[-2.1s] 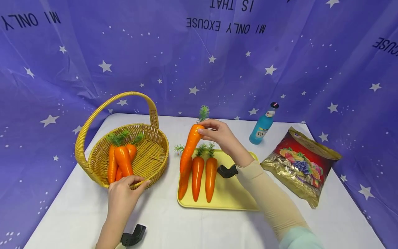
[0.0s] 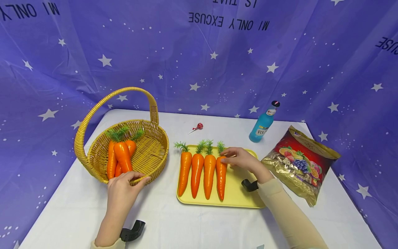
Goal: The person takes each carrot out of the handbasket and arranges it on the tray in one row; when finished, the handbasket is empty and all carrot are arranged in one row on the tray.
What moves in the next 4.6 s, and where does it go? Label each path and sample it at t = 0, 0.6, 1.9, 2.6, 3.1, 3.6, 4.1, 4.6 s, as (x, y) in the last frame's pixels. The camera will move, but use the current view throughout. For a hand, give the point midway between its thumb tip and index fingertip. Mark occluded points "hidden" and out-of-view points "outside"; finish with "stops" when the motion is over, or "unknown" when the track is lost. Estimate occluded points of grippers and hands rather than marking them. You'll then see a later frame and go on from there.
orange toy carrot: (221, 174) (219, 167) stops
right hand: (220, 158) (203, 148) (121, 141) (120, 143) (117, 144) (115, 147) (114, 148) (117, 146)

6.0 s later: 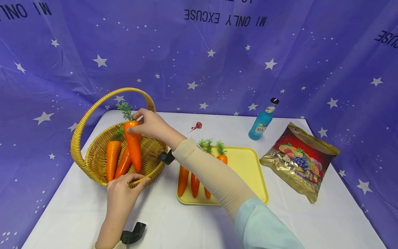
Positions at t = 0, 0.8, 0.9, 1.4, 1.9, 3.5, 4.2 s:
orange toy carrot: (134, 144) (160, 141) (165, 141) (189, 147) (210, 156) (233, 174) (233, 177)
right hand: (128, 126) (158, 121) (163, 122) (189, 126) (211, 136) (235, 158) (234, 160)

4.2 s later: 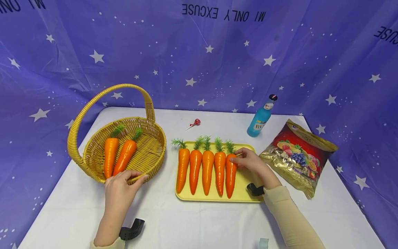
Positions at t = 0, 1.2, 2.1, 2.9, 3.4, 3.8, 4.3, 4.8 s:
orange toy carrot: (231, 174) (230, 174) (224, 168) stops
right hand: (232, 157) (232, 156) (213, 137) (148, 132) (127, 131) (126, 136) (126, 140) (127, 142)

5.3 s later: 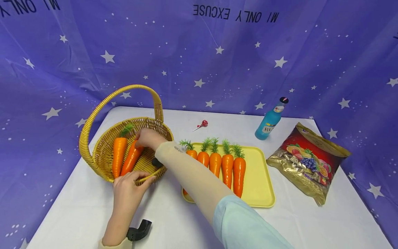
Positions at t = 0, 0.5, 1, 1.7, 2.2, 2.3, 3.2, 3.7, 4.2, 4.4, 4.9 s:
orange toy carrot: (132, 158) (132, 158) (132, 159) (132, 159) (131, 157) (131, 155) (144, 146) (159, 143) (186, 148) (200, 151) (237, 163)
right hand: (134, 144) (133, 146) (132, 144) (131, 144) (132, 141) (132, 140) (146, 128) (161, 124) (187, 128) (200, 131) (238, 145)

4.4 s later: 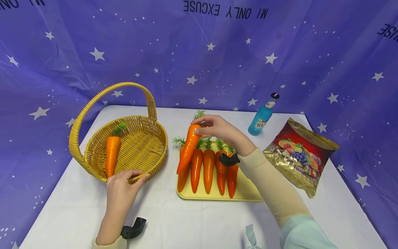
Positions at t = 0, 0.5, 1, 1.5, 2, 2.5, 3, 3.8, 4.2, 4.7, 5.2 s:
orange toy carrot: (190, 147) (228, 158) (246, 169) (244, 171) (244, 172) (241, 172) stops
right hand: (192, 128) (230, 141) (247, 154) (244, 157) (243, 156) (231, 142) (190, 136) (120, 133) (112, 134) stops

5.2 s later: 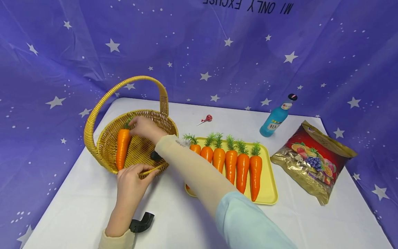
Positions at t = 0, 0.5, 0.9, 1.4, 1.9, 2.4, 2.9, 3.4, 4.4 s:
orange toy carrot: (123, 147) (122, 147) (122, 148) (125, 150) (126, 150) (130, 146) (131, 140) (134, 136) (156, 137)
right hand: (126, 130) (122, 132) (121, 133) (120, 136) (121, 136) (126, 131) (130, 123) (135, 118) (158, 114)

